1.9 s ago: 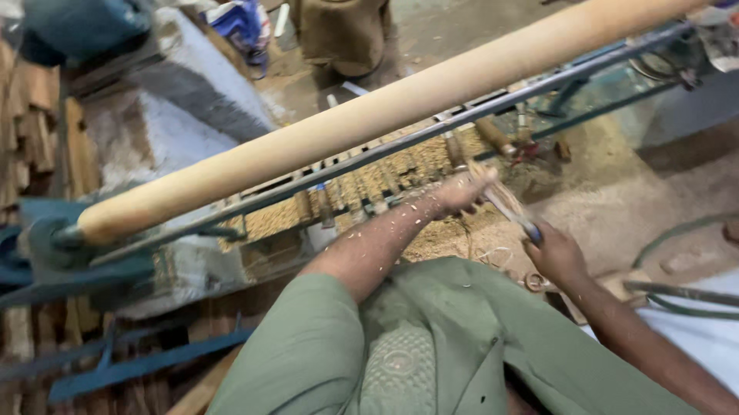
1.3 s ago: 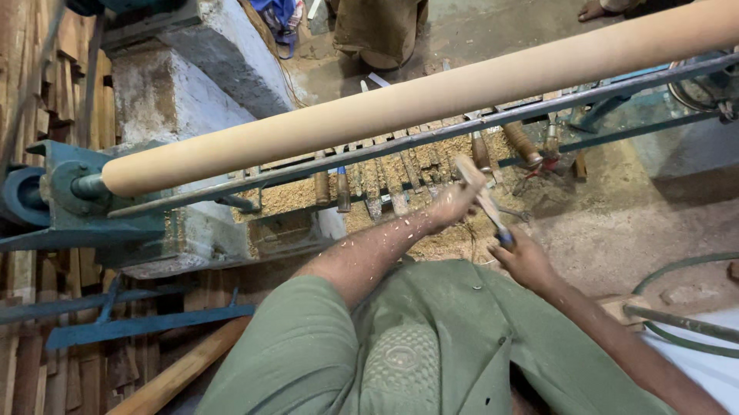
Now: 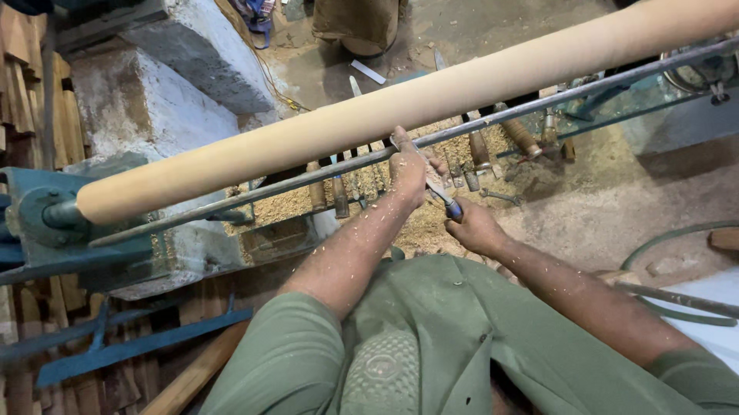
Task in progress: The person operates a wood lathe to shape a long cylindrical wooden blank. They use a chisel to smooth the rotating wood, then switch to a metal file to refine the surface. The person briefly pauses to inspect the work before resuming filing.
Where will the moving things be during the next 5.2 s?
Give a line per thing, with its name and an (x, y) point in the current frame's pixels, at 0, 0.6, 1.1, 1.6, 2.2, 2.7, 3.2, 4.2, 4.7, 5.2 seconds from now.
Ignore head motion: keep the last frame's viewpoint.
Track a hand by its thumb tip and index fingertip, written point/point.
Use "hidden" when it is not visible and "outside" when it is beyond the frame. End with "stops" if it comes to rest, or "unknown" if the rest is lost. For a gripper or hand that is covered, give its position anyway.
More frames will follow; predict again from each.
chisel with blue-collared handle: (440, 191) (438, 191) (456, 189) (424, 192) (534, 262) (566, 247) (614, 191) (618, 132) (620, 109) (622, 102)
left hand: (395, 129)/(428, 156) (391, 130)/(424, 159) (409, 122)/(441, 153) (372, 132)/(405, 157) (341, 221)/(347, 225) (367, 207)/(366, 218) (347, 222)/(348, 235) (284, 368)/(276, 367) (288, 344)/(281, 343) (292, 316)/(284, 313)
right hand: (448, 223)/(456, 215) (444, 226)/(450, 219) (457, 221)/(462, 214) (433, 223)/(438, 215) (549, 277)/(545, 273) (547, 275)/(559, 269) (561, 215)/(565, 214) (608, 101)/(623, 97) (608, 138)/(637, 119) (541, 221)/(563, 203)

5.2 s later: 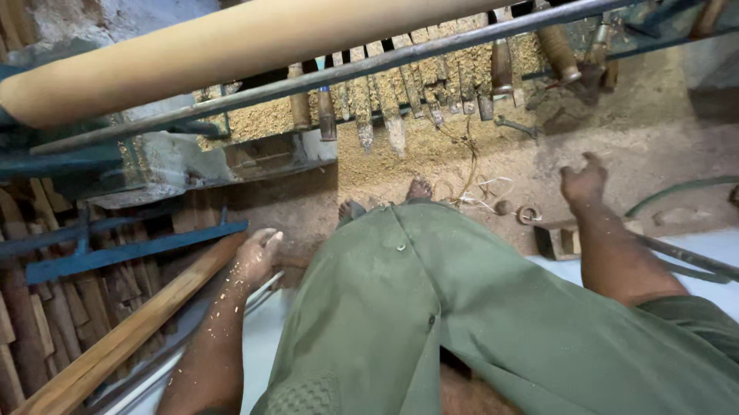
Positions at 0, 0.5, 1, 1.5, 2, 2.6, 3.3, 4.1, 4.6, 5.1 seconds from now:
wide round-tipped flat metal file: (465, 71) (465, 71) (465, 71) (465, 71) (465, 71) (467, 67) (462, 96) (443, 158) (401, 189) (379, 171)
left hand: (281, 236)/(274, 232) (263, 249)/(261, 249) (258, 264)/(256, 262) (246, 278)/(245, 277) (250, 276)/(246, 273) (249, 282)/(244, 280) (257, 265)/(254, 261) (392, 151)/(392, 133) (375, 87)/(403, 116) (374, 82)/(397, 99)
right hand: (559, 160)/(589, 141) (516, 159)/(528, 140) (497, 103)/(507, 93) (495, 102)/(501, 92) (481, 105)/(473, 110) (464, 92)/(463, 97) (482, 128)/(479, 138) (477, 215)/(487, 222) (464, 214)/(457, 211) (434, 173)/(429, 178)

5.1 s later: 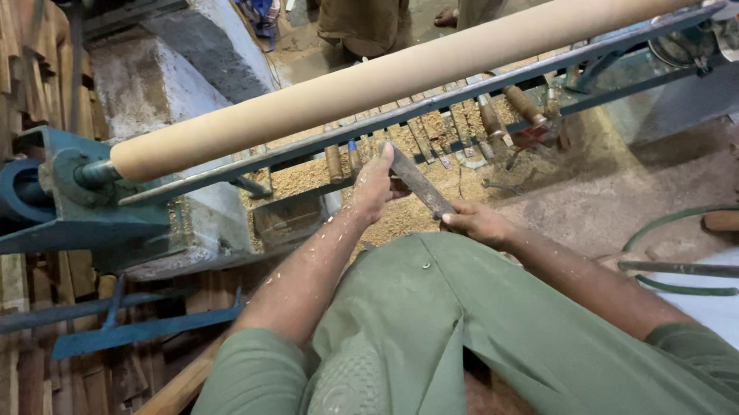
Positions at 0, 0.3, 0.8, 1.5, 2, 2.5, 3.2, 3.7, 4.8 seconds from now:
wide round-tipped flat metal file: (418, 184) (405, 167) (403, 161) (416, 164) (428, 165) (441, 163) (432, 144) (466, 20) outside
left hand: (387, 146)/(404, 160) (373, 125)/(399, 134) (369, 113)/(405, 135) (389, 110)/(418, 137) (402, 106)/(429, 135) (411, 108)/(440, 135) (373, 101)/(408, 121) (302, 209)/(324, 215) (278, 279)/(292, 283)
right hand: (444, 217)/(440, 224) (420, 196)/(418, 209) (413, 188)/(415, 204) (425, 189)/(427, 205) (435, 185)/(438, 205) (448, 188)/(451, 205) (463, 172)/(470, 188) (480, 58)/(476, 80) outside/(478, 15)

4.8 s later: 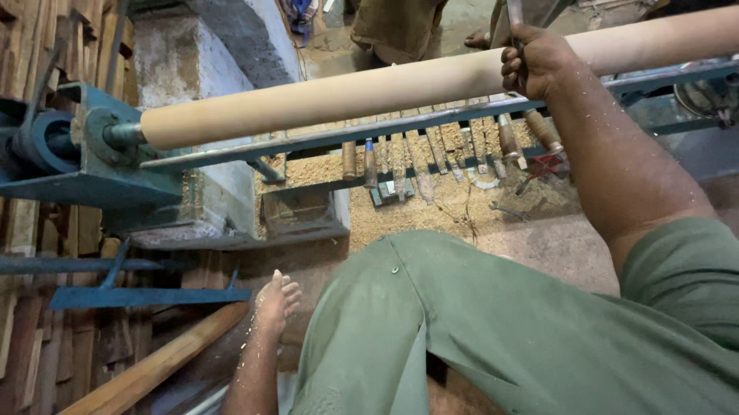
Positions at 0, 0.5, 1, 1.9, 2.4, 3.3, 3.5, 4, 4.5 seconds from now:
left hand: (277, 268)/(290, 274) (282, 270)/(292, 275) (287, 272)/(293, 278) (286, 263)/(290, 271) (288, 269)/(292, 285) (289, 286)/(285, 293) (286, 291)/(282, 295) (282, 304)/(278, 308) (281, 302)/(274, 304)
right hand: (517, 18)/(511, 39) (512, 54)/(493, 66) (470, 160)/(476, 169) (464, 181)/(464, 190) (470, 188)/(471, 189) (456, 200)/(458, 202) (439, 201)/(440, 204) (450, 213)/(451, 213) (451, 205)/(453, 202)

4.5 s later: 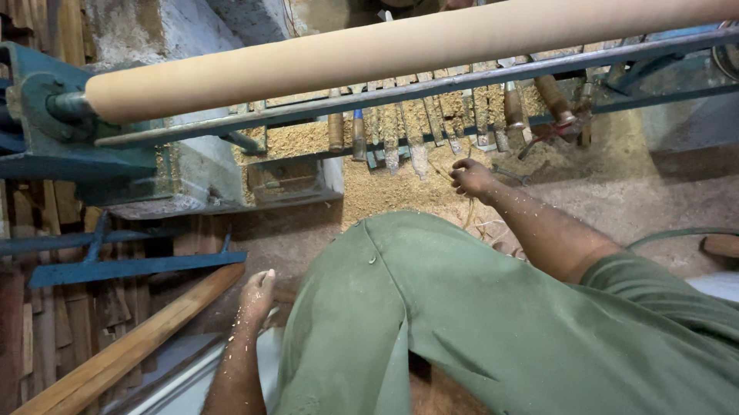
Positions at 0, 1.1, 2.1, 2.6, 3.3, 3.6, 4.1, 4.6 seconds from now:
left hand: (273, 269)/(267, 270) (276, 285)/(271, 285) (279, 283)/(272, 281) (276, 291)/(269, 291) (273, 315)/(268, 315) (278, 317)/(270, 318) (279, 299)/(272, 299) (283, 299)/(275, 299)
right hand: (449, 172)/(451, 167) (453, 146)/(452, 145) (449, 136)/(446, 133) (434, 124)/(433, 122) (407, 86)/(413, 79) (415, 123)/(418, 111) (415, 156)/(418, 129) (413, 167)/(422, 134)

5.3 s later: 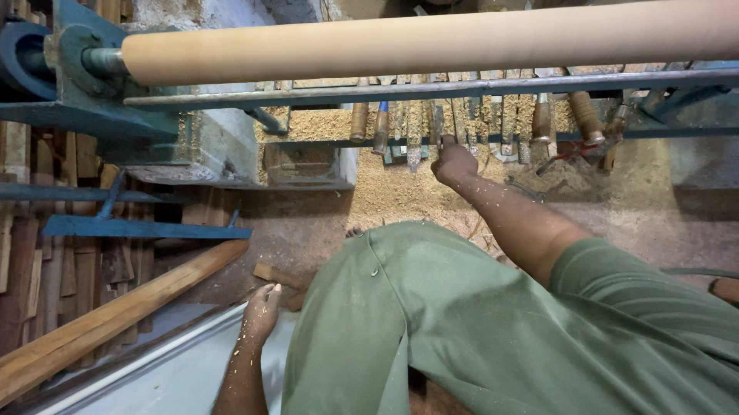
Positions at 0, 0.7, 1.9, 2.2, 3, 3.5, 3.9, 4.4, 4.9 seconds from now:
long narrow flat metal file: (436, 121) (434, 120) (431, 184) (408, 193) (400, 194) (400, 196) (400, 195) (402, 198) (427, 190)
left hand: (278, 285)/(272, 283) (281, 284)/(274, 282) (333, 181)/(343, 179) (336, 159)/(345, 158) (314, 161)/(344, 162) (314, 163)/(346, 164) (315, 163)/(345, 161) (323, 165)/(347, 165) (355, 125)/(379, 134)
right hand: (439, 165)/(448, 145) (431, 173)/(452, 130) (498, 237)/(505, 219) (492, 226)/(501, 207) (480, 223)/(486, 206) (481, 228)/(487, 213) (481, 230)/(487, 216) (479, 236)/(480, 224) (482, 259)/(480, 245)

